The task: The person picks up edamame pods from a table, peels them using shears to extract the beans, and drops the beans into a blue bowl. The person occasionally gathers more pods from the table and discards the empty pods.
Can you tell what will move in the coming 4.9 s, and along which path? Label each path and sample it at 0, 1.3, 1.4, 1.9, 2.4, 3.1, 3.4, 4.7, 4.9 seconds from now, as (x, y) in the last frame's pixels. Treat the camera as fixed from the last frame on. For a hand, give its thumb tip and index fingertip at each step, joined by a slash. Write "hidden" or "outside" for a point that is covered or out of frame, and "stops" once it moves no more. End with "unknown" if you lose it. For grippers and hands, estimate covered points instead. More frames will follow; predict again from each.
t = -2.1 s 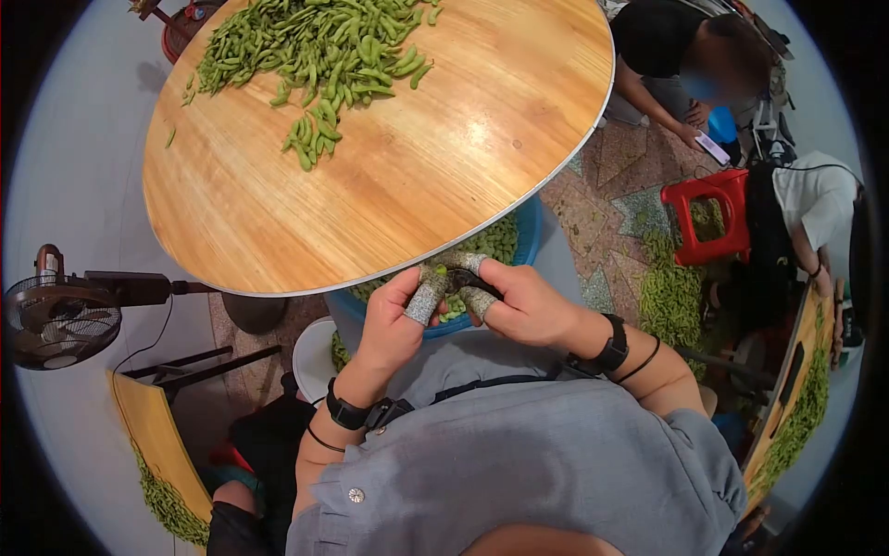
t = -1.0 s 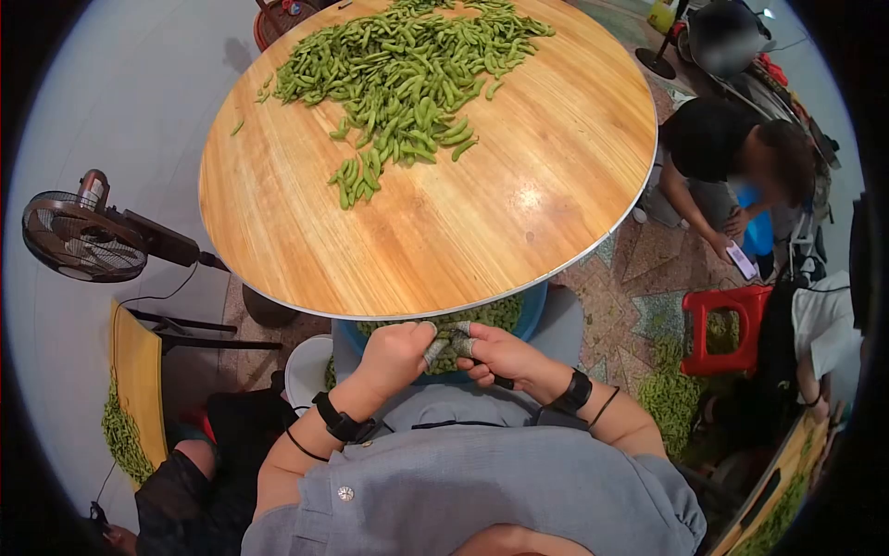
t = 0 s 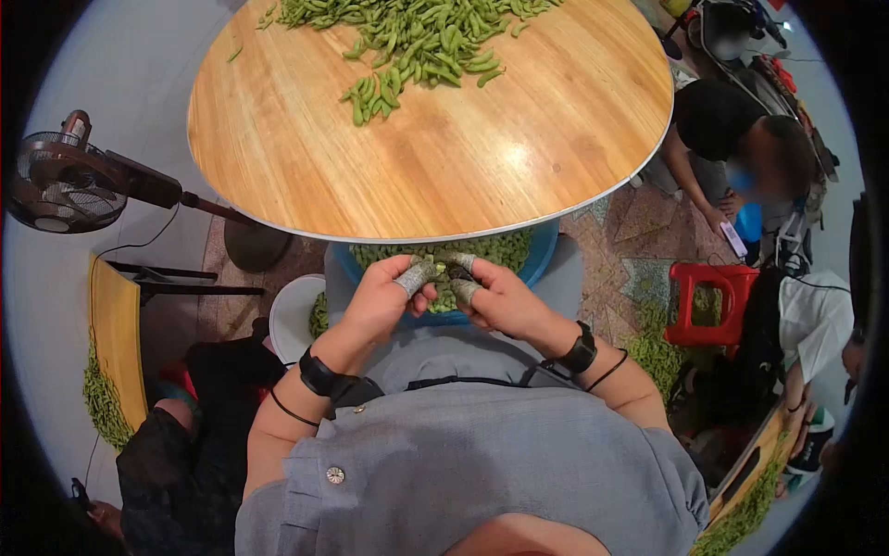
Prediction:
small black shears: (464, 277) (487, 79) (494, 95) (493, 189) (472, 215) (467, 216) (481, 225) (492, 235) (493, 231)
green edamame pod: hidden hidden hidden (441, 199) (436, 196) (439, 215) (447, 213) (463, 245) (466, 247)
left hand: (426, 272)/(432, 277) (324, 292)/(328, 275) (348, 273)/(357, 253) (430, 212)/(443, 221) (431, 222)/(434, 212) (435, 222)/(433, 227) (437, 239)/(430, 232) (440, 275)/(439, 264) (453, 276)/(448, 269)
right hand: (461, 289)/(443, 279) (485, 89)/(499, 86) (492, 102)/(508, 101) (471, 205)/(459, 185) (466, 234)/(443, 199) (466, 226)/(436, 210) (476, 238)/(449, 217) (483, 257)/(473, 254) (488, 259)/(480, 258)

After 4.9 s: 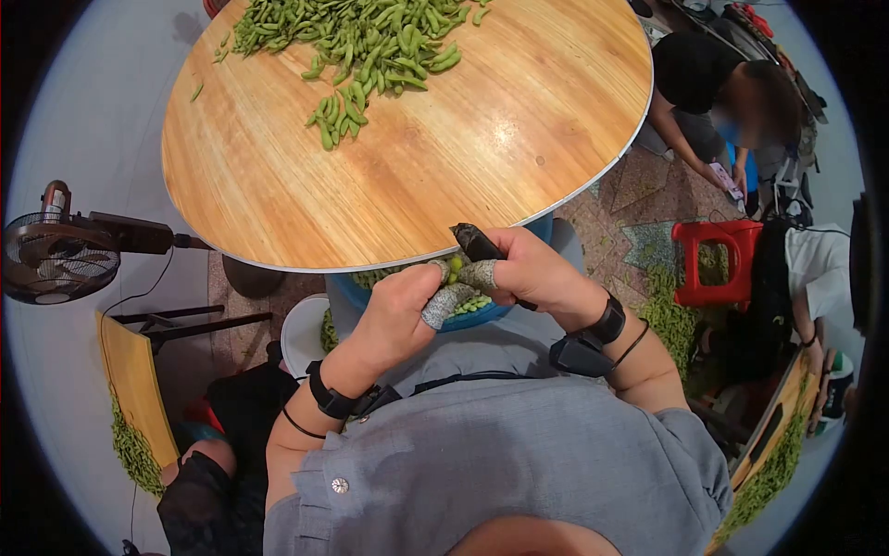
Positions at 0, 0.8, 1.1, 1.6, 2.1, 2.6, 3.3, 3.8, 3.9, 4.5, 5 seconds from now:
small black shears: (481, 246) (480, 254) (478, 257) (470, 257) (476, 270) (471, 284) (437, 286) (431, 275) (419, 277) (433, 282) (431, 287)
green edamame pod: (456, 265) (449, 275) (454, 292) (439, 268) (434, 293) (433, 282) (422, 296) (412, 289) (410, 288) (417, 320) (377, 303)
left hand: (447, 296)/(441, 290) (443, 295)/(456, 303) (440, 305)/(461, 316) (415, 296)/(430, 285) (415, 295)/(435, 298) (426, 306)/(433, 307) (414, 307)/(424, 312) (405, 301)/(409, 299) (408, 297)/(412, 292) (395, 301)/(404, 299) (360, 313)/(365, 308)
right hand: (479, 276)/(471, 276) (461, 274)/(453, 264) (460, 286)/(453, 291) (449, 287)/(450, 284) (446, 306)/(429, 289) (463, 295)/(458, 273) (442, 299)/(441, 286) (452, 295)/(460, 281) (433, 298)/(441, 285) (431, 312)/(428, 310) (442, 306)/(443, 286)

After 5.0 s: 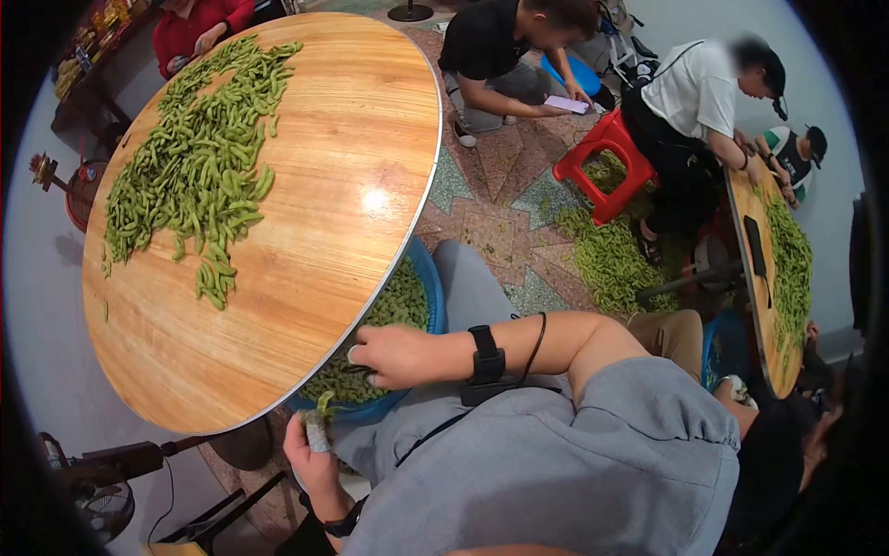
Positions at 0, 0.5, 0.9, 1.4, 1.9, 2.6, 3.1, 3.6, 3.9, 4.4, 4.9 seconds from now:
small black shears: (361, 367) (331, 308) (302, 294) (317, 284) stops
left hand: (316, 419)/(318, 414) (316, 490)/(308, 481) (284, 436)/(272, 422) (327, 365)/(327, 333) (333, 368)/(327, 334) (376, 422)/(392, 395) (383, 413)/(380, 394) (382, 390)/(364, 375) (323, 369)/(283, 339) (354, 381)/(301, 338) (306, 388)/(276, 346)
right hand: (373, 376)/(364, 360) (323, 343)/(310, 318) (289, 316)/(267, 298) (370, 358)/(358, 354) (362, 441)/(364, 438) (353, 409)/(313, 413) (358, 408)/(290, 364) (333, 392)/(295, 343) (365, 391)/(315, 365) (360, 402)/(361, 391) (327, 391)/(308, 368)

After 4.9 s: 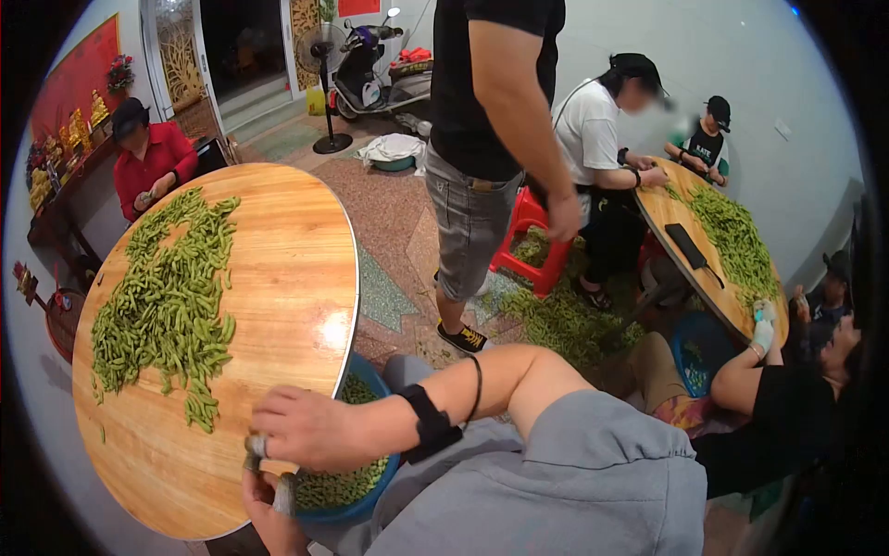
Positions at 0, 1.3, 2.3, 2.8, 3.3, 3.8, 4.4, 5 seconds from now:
small black shears: (283, 404) (283, 404) (283, 404) (283, 404) (274, 411) (288, 399) (298, 422) (307, 436)
green edamame pod: hidden hidden hidden hidden (196, 421) (196, 426) (254, 435) (259, 443)
left hand: (282, 472)/(256, 445) (366, 501)/(341, 464) (339, 496)/(321, 480) (352, 512)/(350, 494) (242, 448)/(235, 443) (206, 424)/(206, 426) (261, 444)/(249, 439) (277, 457)/(278, 450)
right hand: (294, 468)/(277, 451) (320, 468)/(325, 461) (323, 478)/(309, 464) (334, 488)/(312, 472) (275, 419)/(257, 399) (278, 407)/(267, 390) (283, 436)/(276, 429) (299, 443)/(273, 434)

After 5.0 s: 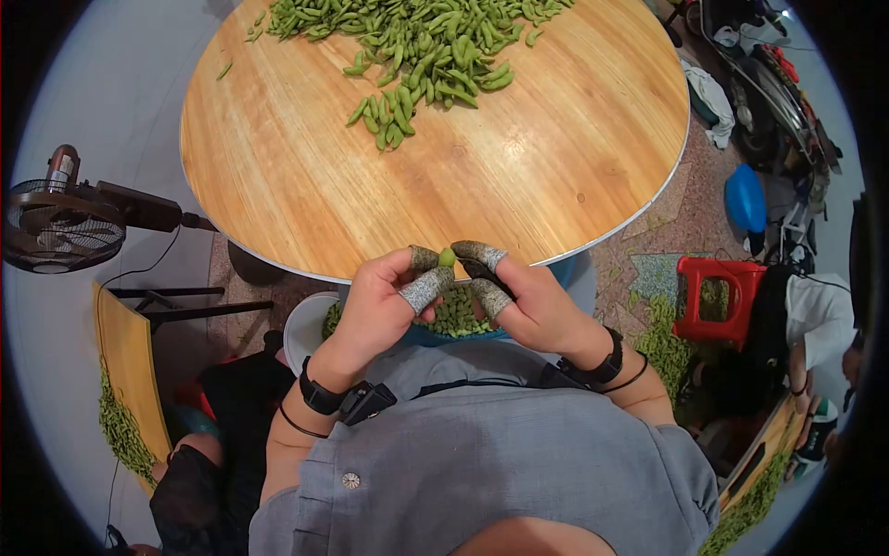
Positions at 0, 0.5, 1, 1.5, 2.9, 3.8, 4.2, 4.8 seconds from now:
small black shears: (485, 275) (491, 279) (494, 282) (512, 299) (626, 275) (496, 287) (497, 273) (504, 276)
green edamame pod: (446, 259) (460, 267) (471, 281) (477, 302) hidden hidden hidden hidden
green edamame pod: (357, 113) (357, 113) (357, 113) (357, 113) (359, 112) (467, 268) (476, 289) (470, 264)
left hand: (440, 279)/(448, 271) (451, 282)/(453, 270) (457, 295)/(455, 285) (447, 321)/(458, 319) (345, 124)/(346, 109) (460, 300)/(469, 287) (465, 311)/(455, 300) (458, 295)/(457, 286)
right hand: (487, 296)/(464, 252) (489, 288)/(467, 247) (496, 301)/(462, 274) (499, 318)/(485, 288) (621, 283)/(631, 280) (499, 309)/(467, 278) (497, 291)/(477, 246) (505, 301)/(476, 260)

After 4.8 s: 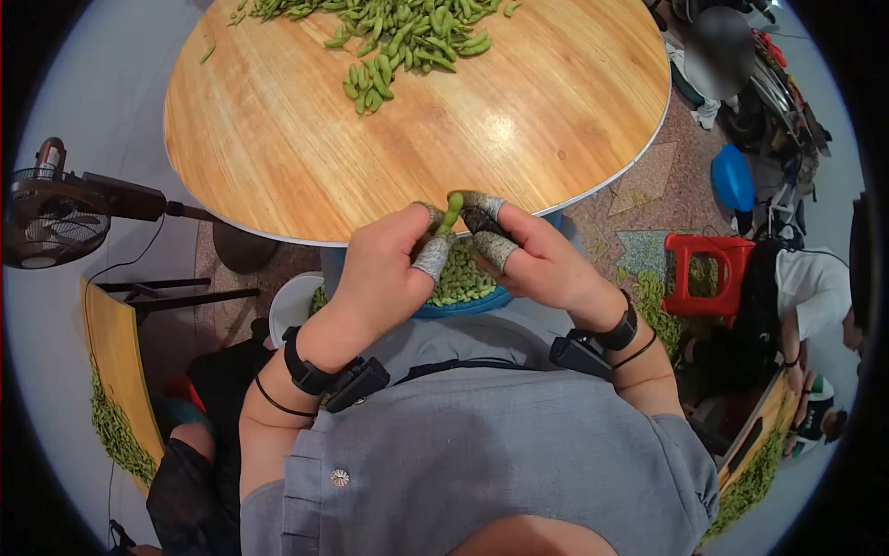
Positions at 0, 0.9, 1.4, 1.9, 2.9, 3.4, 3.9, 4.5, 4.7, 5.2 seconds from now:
small black shears: (485, 225) (480, 263) (475, 289) (468, 263) (474, 132) (441, 66) (473, 192) (467, 222) (461, 220) (462, 235)
green edamame pod: (450, 214) (451, 256) (453, 310) (428, 279) (300, 290) hidden hidden hidden hidden hidden
green edamame pod: hidden hidden hidden hidden hidden hidden (429, 199) (425, 211) (424, 215) (428, 231)
left hand: (437, 243)/(436, 233) (439, 273)/(437, 272) (437, 325)/(448, 327) (405, 290)/(414, 290) (321, 304)/(314, 297) (331, 279)/(334, 263) (414, 215)/(430, 219) (417, 231)/(421, 223) (414, 234)/(412, 223) (424, 242)/(412, 236)
right hand: (487, 247)/(455, 208) (485, 286)/(455, 263) (466, 308)/(467, 290) (471, 280)/(478, 266) (459, 147)/(464, 131) (429, 79)/(446, 71) (464, 207)/(444, 185) (468, 239)/(437, 195) (462, 241)/(427, 204) (463, 255)/(430, 233)

